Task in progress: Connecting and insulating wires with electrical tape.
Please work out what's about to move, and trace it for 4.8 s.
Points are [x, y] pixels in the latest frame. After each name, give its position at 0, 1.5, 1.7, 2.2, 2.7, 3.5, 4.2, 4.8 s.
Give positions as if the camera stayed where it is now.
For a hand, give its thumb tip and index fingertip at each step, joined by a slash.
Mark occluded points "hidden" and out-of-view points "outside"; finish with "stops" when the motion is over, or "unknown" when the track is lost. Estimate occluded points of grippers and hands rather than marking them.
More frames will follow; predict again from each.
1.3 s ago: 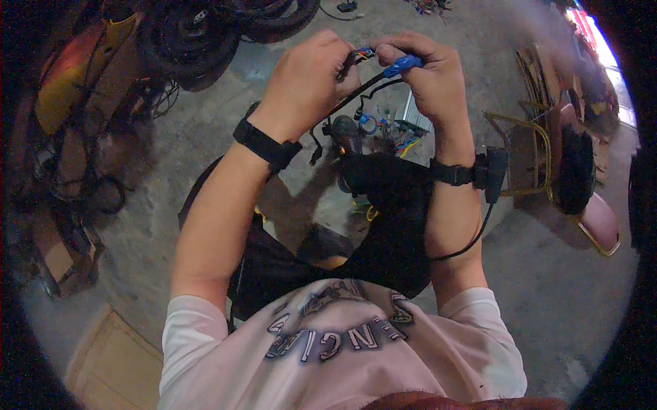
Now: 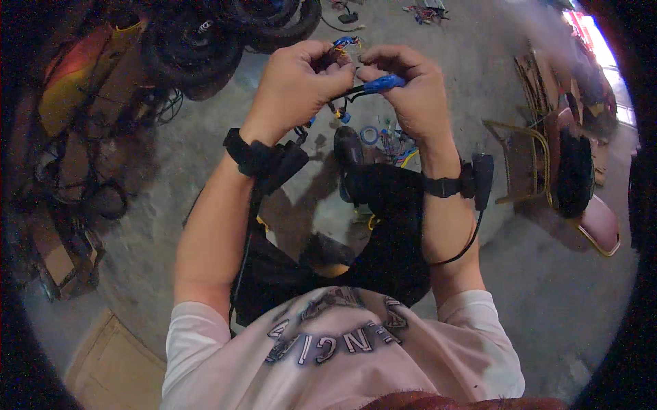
black wiring harness with exposed colored wires and yellow plug: [341, 55] [285, 27] [285, 39] [297, 48] [286, 53] [281, 57] [308, 74] [304, 74]
black cable with blue taped splice: [380, 84] [367, 50] [369, 54] [394, 58] [376, 52] [358, 43] [375, 97] [328, 130]
left hand: [351, 69]/[344, 64] [293, 26]/[296, 22] [281, 26]/[294, 25] [282, 21]/[297, 25] [267, 21]/[283, 23] [260, 17]/[278, 19] [304, 56]/[324, 55] [300, 59]/[317, 58]
right hand: [361, 73]/[365, 55] [368, 54]/[364, 46] [371, 57]/[371, 48] [389, 58]/[394, 52] [372, 53]/[374, 44] [378, 39]/[383, 31] [374, 108]/[379, 104] [327, 181]/[335, 176]

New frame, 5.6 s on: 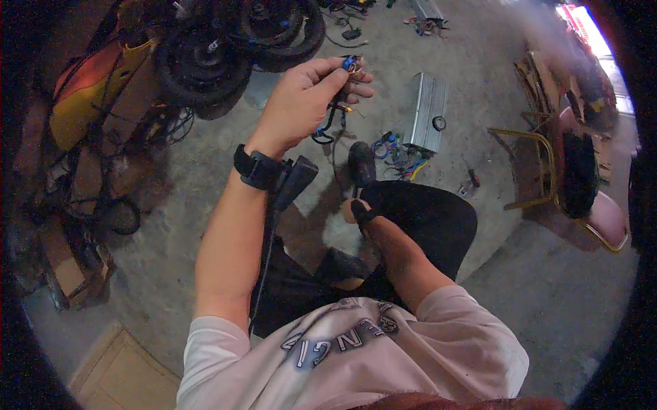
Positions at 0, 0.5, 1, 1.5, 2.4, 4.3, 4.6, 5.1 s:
black wiring harness with exposed colored wires and yellow plug: [342, 84] [352, 94] [373, 94] [363, 74] [359, 74] [354, 69] [353, 64] [351, 60]
black cable with blue taped splice: [339, 182] [331, 202] stops
left hand: [346, 70]/[362, 69] [357, 74]/[372, 75] [375, 84]/[382, 81] [365, 68]/[370, 69] [356, 67]/[364, 73] [348, 68]/[353, 68] [350, 53]/[362, 58] [348, 54]/[356, 51]
right hand: [342, 219]/[342, 215] [356, 157]/[348, 152] [403, 85]/[404, 81] [384, 59]/[380, 59] [381, 68]/[374, 62] [376, 59]/[370, 57] [384, 52]/[384, 44] [365, 61]/[369, 49]

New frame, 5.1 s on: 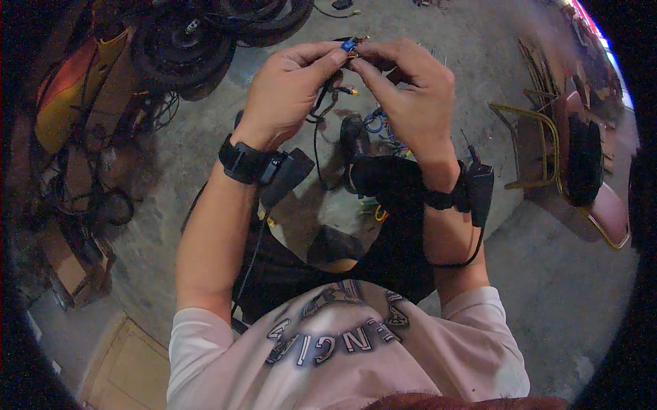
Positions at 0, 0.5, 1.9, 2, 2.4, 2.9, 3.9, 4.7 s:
black wiring harness with exposed colored wires and yellow plug: [345, 61] [347, 62] [333, 69] [335, 69] [342, 71] stops
left hand: [342, 55]/[350, 48] [347, 56]/[353, 51] [331, 59]/[342, 54] [334, 58]/[347, 54] [339, 63]/[351, 58] [345, 70]/[356, 72] [339, 69]/[348, 73] [342, 67]/[349, 65]
right hand: [362, 65]/[366, 51] [364, 66]/[371, 55] [360, 72]/[367, 58] [367, 68]/[371, 59] [372, 65]/[378, 55] [368, 78]/[371, 57] [368, 69]/[371, 49] [372, 74]/[370, 68]

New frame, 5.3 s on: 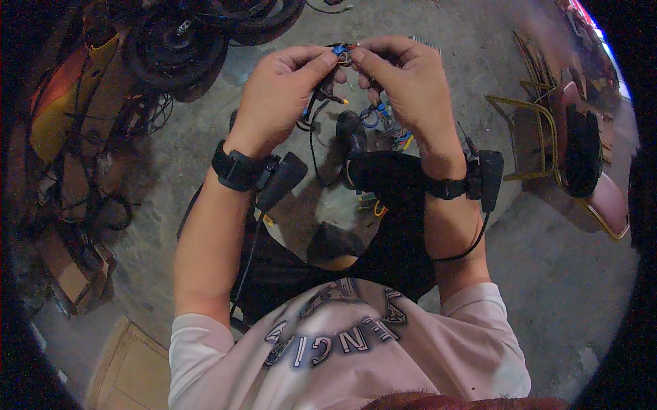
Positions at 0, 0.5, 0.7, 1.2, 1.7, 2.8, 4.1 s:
black wiring harness with exposed colored wires and yellow plug: [338, 63] [332, 62] [331, 61] [323, 57] [327, 69] [329, 68] [323, 72]
left hand: [333, 57]/[340, 58] [326, 50]/[333, 58] [324, 50]/[324, 55] [321, 54]/[309, 41] [318, 56]/[321, 47] [318, 62]/[317, 52] [318, 48]/[320, 43]
right hand: [358, 53]/[355, 56] [351, 50]/[343, 54] [346, 53]/[340, 55] [341, 50]/[334, 56] [337, 53]/[332, 63] [333, 59]/[329, 63] [341, 62]/[334, 62]

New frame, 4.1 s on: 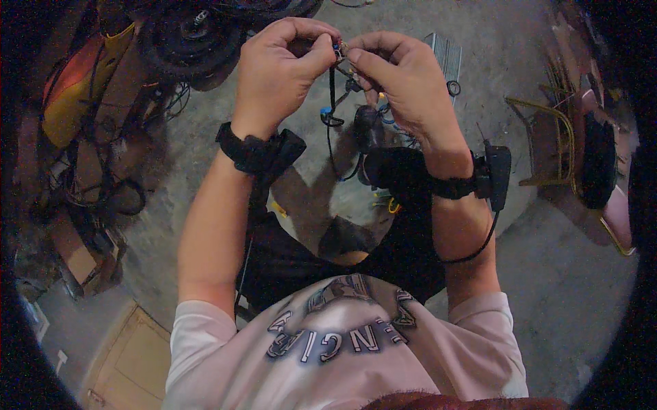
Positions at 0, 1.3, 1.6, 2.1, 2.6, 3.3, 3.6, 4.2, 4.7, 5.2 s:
black wiring harness with exposed colored wires and yellow plug: [335, 64] [340, 27] [321, 27] [315, 34] [316, 36] [319, 37] [324, 43] [323, 44] [327, 37] [326, 37]
left hand: [329, 40]/[332, 35] [335, 1]/[336, 5] [320, 1]/[320, 6] [314, 8]/[315, 12] [313, 10]/[315, 15] [317, 12]/[316, 18] [319, 20]/[320, 21] [317, 25]/[320, 25] [332, 46]/[324, 28] [323, 51]/[315, 31]
right hand: [353, 54]/[346, 54] [359, 14]/[353, 16] [339, 15]/[348, 6] [324, 28]/[330, 18] [328, 20]/[332, 8] [332, 23]/[339, 16] [334, 23]/[336, 29] [336, 30]/[334, 34] [346, 26]/[338, 34] [344, 33]/[336, 34]

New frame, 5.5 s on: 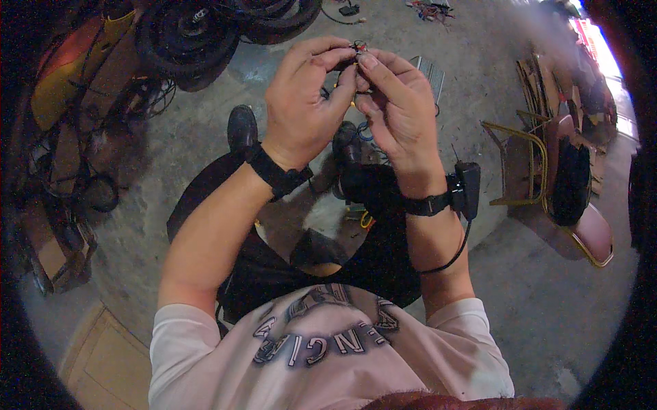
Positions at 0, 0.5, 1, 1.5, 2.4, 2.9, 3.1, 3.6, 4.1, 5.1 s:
black wiring harness with exposed colored wires and yellow plug: [355, 56] [359, 64] [361, 76] [355, 76] [355, 85] [351, 96] [350, 94] [348, 93] [341, 94] [355, 77]
left hand: [349, 70]/[350, 52] [353, 80]/[358, 63] [357, 82]/[363, 67] [350, 60]/[344, 57] [355, 69]/[354, 70] [356, 82]/[352, 82] [356, 82]/[350, 83] [354, 83]/[347, 83] [346, 81]/[342, 79] [363, 58]/[366, 66]
right hand: [372, 58]/[362, 55] [370, 62]/[360, 64] [371, 63]/[363, 73] [373, 57]/[362, 65] [374, 67]/[366, 73] [368, 76]/[362, 82] [366, 77]/[361, 84] [361, 74]/[355, 81] [360, 74]/[353, 83] [382, 67]/[373, 69]

